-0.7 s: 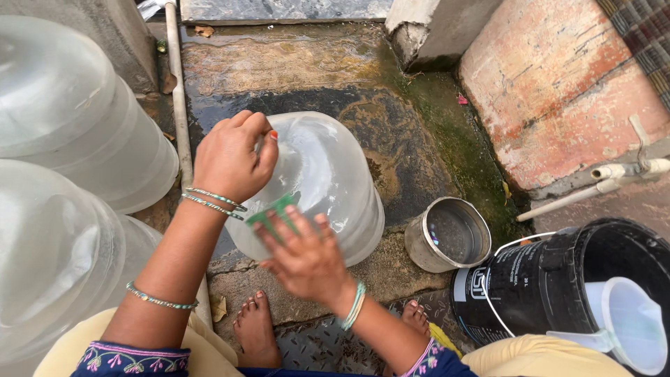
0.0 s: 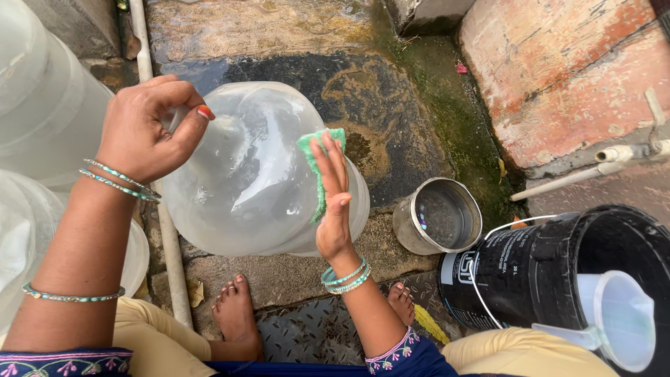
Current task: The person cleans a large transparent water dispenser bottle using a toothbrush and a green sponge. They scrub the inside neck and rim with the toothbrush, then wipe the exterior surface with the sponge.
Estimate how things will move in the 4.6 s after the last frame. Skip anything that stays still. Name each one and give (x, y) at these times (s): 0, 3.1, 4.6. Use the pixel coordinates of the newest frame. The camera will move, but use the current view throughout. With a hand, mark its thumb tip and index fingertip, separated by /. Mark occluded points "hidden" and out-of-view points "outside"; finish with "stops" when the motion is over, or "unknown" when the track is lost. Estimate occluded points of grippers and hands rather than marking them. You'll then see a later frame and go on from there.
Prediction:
large transparent water bottle: (262, 171) (306, 188) (314, 167)
green sponge: (319, 162) (323, 121) (346, 113)
right hand: (348, 170)/(321, 101) (283, 166)/(315, 106) (330, 157)/(349, 106)

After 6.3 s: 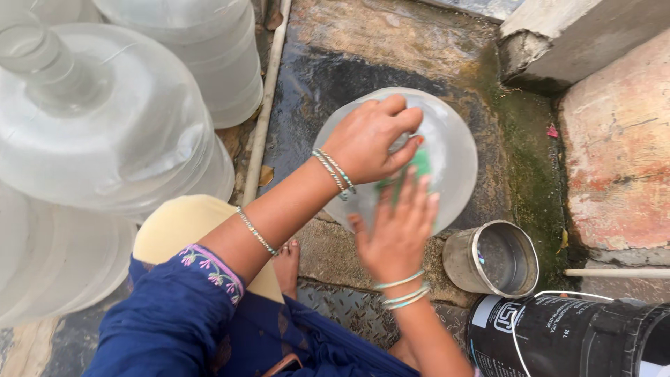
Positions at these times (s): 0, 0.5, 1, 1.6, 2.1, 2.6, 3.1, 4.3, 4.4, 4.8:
large transparent water bottle: (400, 162) (377, 156) (365, 165) (366, 154) (358, 151) (367, 159) (370, 159) (371, 156) (372, 154) (367, 151)
green sponge: (406, 171) (415, 197) (433, 158) (434, 171) (443, 216) (456, 219) (448, 189) (514, 253) (503, 230) (390, 159)
left hand: (416, 142)/(406, 130) (358, 133)/(357, 125) (333, 123)/(312, 121) (330, 105)/(308, 103) (311, 99)/(295, 98) (327, 98)/(311, 91) (326, 100)/(311, 92) (325, 89)/(308, 84) (328, 89)/(312, 84) (322, 89)/(305, 86)
right hand: (353, 210)/(391, 170) (389, 222)/(412, 186) (453, 161)/(428, 134) (455, 183)/(446, 150) (473, 204)/(446, 192) (506, 208)/(462, 201) (431, 188)/(460, 133) (538, 222)/(533, 220) (534, 206)/(526, 200) (381, 158)/(389, 137)

